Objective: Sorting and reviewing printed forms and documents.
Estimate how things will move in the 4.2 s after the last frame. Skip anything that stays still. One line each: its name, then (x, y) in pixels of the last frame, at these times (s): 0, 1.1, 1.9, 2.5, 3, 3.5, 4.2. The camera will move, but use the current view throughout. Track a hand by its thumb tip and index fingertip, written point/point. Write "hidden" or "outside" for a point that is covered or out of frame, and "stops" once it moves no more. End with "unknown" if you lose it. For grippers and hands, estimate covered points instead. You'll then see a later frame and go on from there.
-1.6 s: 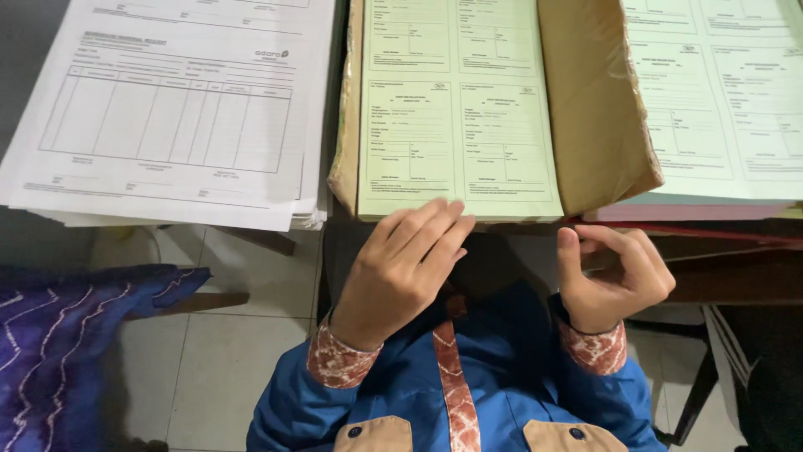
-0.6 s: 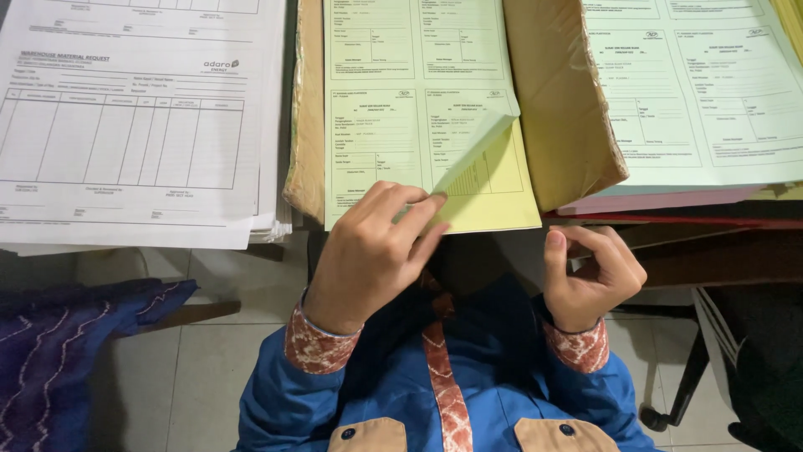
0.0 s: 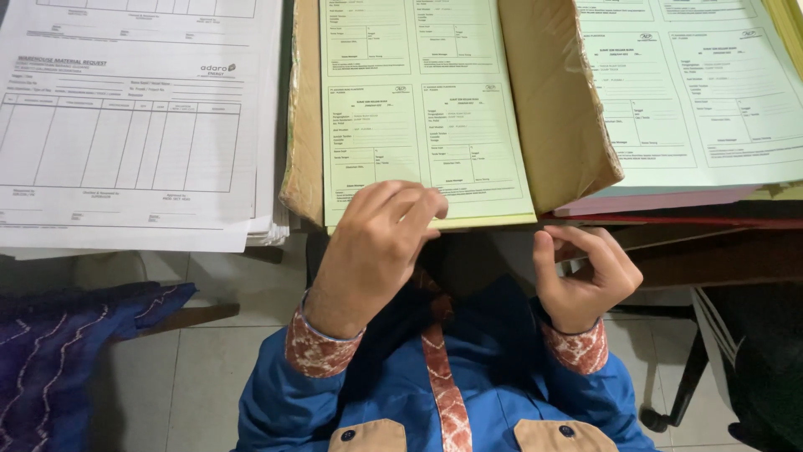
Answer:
light green four-panel form: (420, 85) (385, 105) (385, 105) (385, 105) hidden hidden hidden
white warehouse material request form: (125, 98) (125, 98) (131, 105) (380, 80) (365, 72) (378, 78) (380, 79)
left hand: (439, 227)/(438, 205) (258, 284)/(237, 275) (165, 280)/(119, 283) (390, 269)/(405, 250) (388, 245)/(374, 214) (282, 222)/(255, 223) (292, 235)/(265, 235)
right hand: (536, 223)/(549, 226) (542, 214)/(564, 233) (464, 234)/(485, 229) (486, 244)/(479, 251) (468, 233)/(484, 226) (491, 219)/(523, 232) (554, 243)/(584, 245)

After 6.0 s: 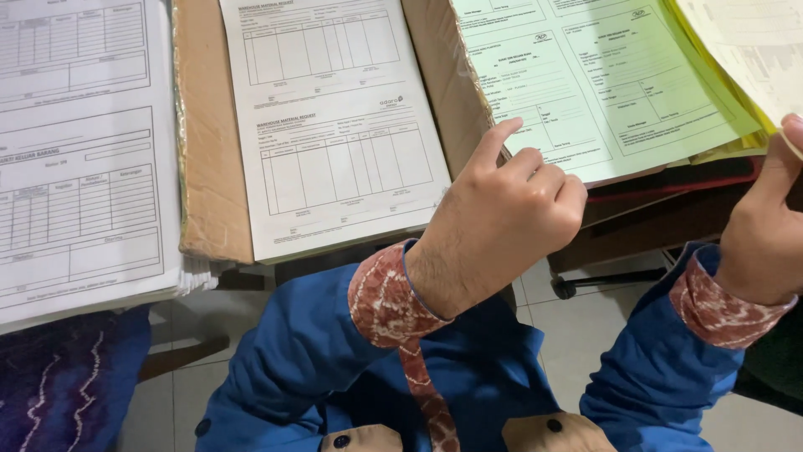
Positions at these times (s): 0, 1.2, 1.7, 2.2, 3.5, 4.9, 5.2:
light green four-panel form: (571, 50) (293, 66) (45, 84) (107, 85) (298, 147) (286, 127) (257, 179)
pale yellow printed form: hidden (617, 54) (366, 111) (255, 183) (208, 11) hidden hidden
left hand: (542, 166)/(534, 219) (213, 144)/(202, 175) outside outside (267, 287)/(268, 279) (240, 303)/(198, 298) (23, 366)/outside

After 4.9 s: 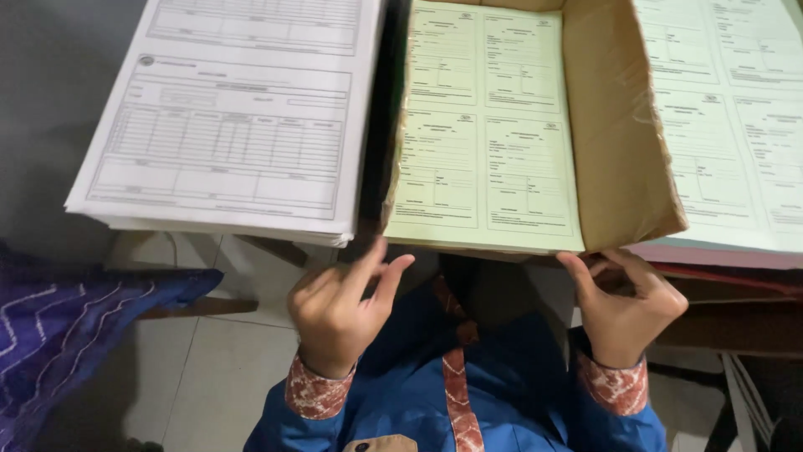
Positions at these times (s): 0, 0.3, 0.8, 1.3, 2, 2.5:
light green four-panel form: (483, 119) (439, 156) (439, 156) hidden hidden hidden
white goods issue form: (238, 75) (238, 75) (211, 148) (427, 160) (466, 184) (458, 168)
left hand: (404, 256)/(382, 239) (246, 249)/(164, 210) (50, 379)/(6, 404) (266, 410)/(247, 418) (405, 375)/(421, 368) (395, 344)/(394, 332)
right hand: (562, 246)/(592, 259) (589, 291)/(599, 318) (488, 329)/(508, 336) (440, 407)/(450, 374) (528, 387)/(539, 389) (543, 347)/(536, 352)

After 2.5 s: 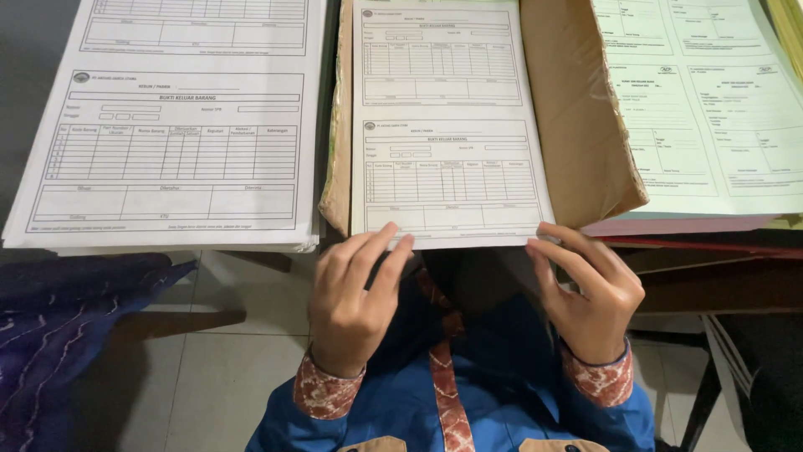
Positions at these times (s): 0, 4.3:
white goods issue form: (444, 119) (514, 123)
light green four-panel form: (684, 73) (314, 84)
left hand: (409, 253)/(409, 239) (185, 170)/(232, 199)
right hand: (534, 239)/(529, 243) (724, 155)/(746, 180)

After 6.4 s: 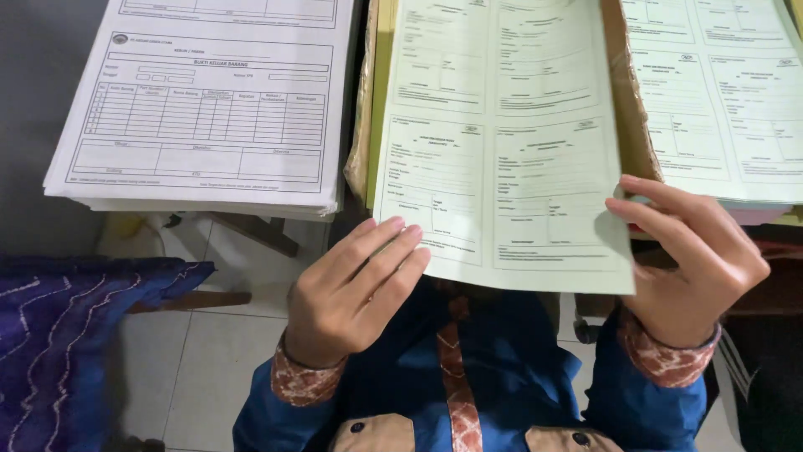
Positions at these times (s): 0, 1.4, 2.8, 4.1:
light green four-panel form: (496, 126) (468, 91) (382, 129) (382, 129)
white goods issue form: (213, 69) (213, 69) (103, 140) (457, 140)
left hand: (425, 255)/(427, 253) (384, 217)/(368, 216) (59, 286)/(61, 289) (423, 277)/(433, 259)
right hand: (592, 218)/(611, 203) (550, 216)/(582, 221) (437, 217)/(450, 211) (542, 274)/(547, 272)

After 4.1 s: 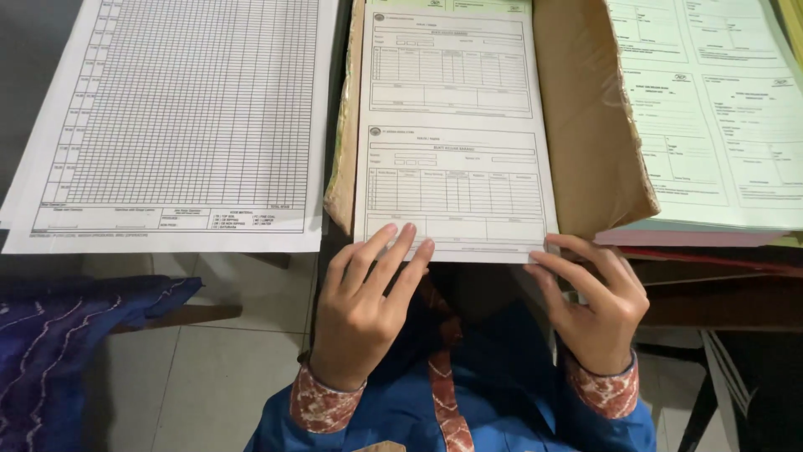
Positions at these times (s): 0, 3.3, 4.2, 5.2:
white goods issue form: (452, 132) (419, 207) hidden hidden
light green four-panel form: (696, 82) (432, 79) (335, 94) (482, 122)
pale yellow printed form: (793, 25) outside (534, 107) (367, 93)
left hand: (420, 259)/(430, 242) (363, 79)/(363, 97) (155, 199)/(216, 202) (420, 238)/(427, 232)
right hand: (530, 257)/(535, 255) (800, 165)/(759, 172) (388, 237)/(421, 241) (591, 265)/(568, 241)

